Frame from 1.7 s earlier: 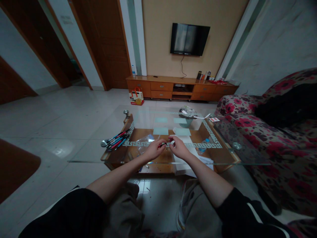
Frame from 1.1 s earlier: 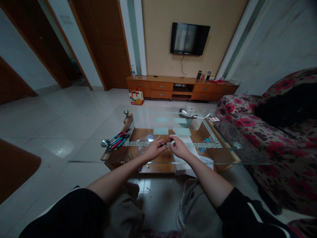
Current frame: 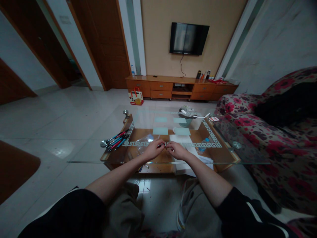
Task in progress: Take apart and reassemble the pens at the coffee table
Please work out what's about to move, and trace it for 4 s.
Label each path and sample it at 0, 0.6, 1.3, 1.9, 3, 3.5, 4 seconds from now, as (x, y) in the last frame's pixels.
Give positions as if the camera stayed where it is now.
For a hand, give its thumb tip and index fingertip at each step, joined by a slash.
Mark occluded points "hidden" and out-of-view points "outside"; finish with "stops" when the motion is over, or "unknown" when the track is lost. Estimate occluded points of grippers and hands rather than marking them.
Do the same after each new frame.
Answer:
right hand: (169, 151)/(164, 150) (169, 150)/(165, 149) (169, 145)/(168, 144) (169, 145)/(167, 144) stops

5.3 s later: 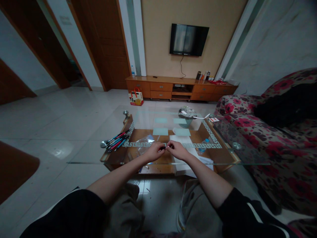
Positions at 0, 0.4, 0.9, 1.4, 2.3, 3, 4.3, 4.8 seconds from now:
red and black pen: (164, 147) (165, 147) (165, 147) (165, 147) (169, 143) (170, 145) (195, 144) (193, 142)
left hand: (165, 150)/(165, 152) (164, 150)/(165, 151) (165, 150)/(165, 151) (165, 150)/(166, 150) (167, 156)/(169, 147) (169, 159)/(167, 153) (125, 141)/(125, 138) (125, 140)/(126, 137)
right hand: (166, 147)/(167, 148) (166, 145)/(168, 149) (167, 145)/(169, 150) (167, 144)/(170, 151) (171, 139)/(172, 144) (170, 140)/(171, 145) (195, 145)/(196, 144) (193, 143)/(194, 141)

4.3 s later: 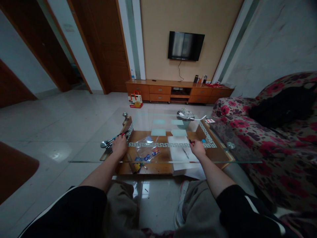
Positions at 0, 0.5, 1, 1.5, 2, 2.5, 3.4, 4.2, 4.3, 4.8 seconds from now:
black pen barrel: hidden hidden (120, 136) (156, 141) (162, 144) stops
left hand: (124, 140)/(125, 138) (124, 140)/(125, 137) (127, 140)/(128, 138) (153, 143)/(154, 142) (159, 145)/(160, 143) (160, 147)/(160, 144) stops
right hand: (191, 145)/(192, 143) (189, 142)/(190, 141) (184, 140)/(184, 138) (169, 139)/(167, 141) (165, 139)/(166, 147) (166, 140)/(167, 150) (164, 141)/(164, 148) (167, 140)/(167, 148) (166, 141)/(167, 148) (165, 144)/(166, 147)

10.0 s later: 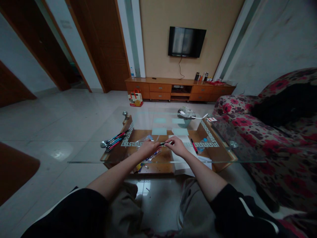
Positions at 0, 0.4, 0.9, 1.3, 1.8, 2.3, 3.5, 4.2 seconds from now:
black pen end piece: (170, 142) (177, 139) (173, 145) (172, 145) (169, 144) (166, 144) (165, 144) (168, 141)
right hand: (165, 144)/(166, 143) (175, 141)/(174, 139) (173, 147)/(170, 145) (174, 148)/(170, 144) (164, 144)/(165, 148) (165, 142)/(168, 150) (164, 145)/(165, 146) (165, 143)/(166, 146)

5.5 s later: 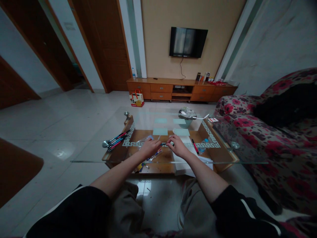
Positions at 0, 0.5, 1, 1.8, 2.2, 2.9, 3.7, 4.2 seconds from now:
left hand: (161, 147)/(160, 146) (161, 147)/(160, 145) (160, 147)/(159, 145) (158, 147)/(161, 142) (157, 146)/(159, 143) (157, 146)/(161, 140) stops
right hand: (167, 144)/(168, 144) (167, 144)/(168, 143) (168, 144)/(169, 144) (171, 141)/(169, 140) (172, 140)/(170, 139) (172, 140)/(170, 138) (175, 140)/(172, 139) (168, 144)/(166, 140)

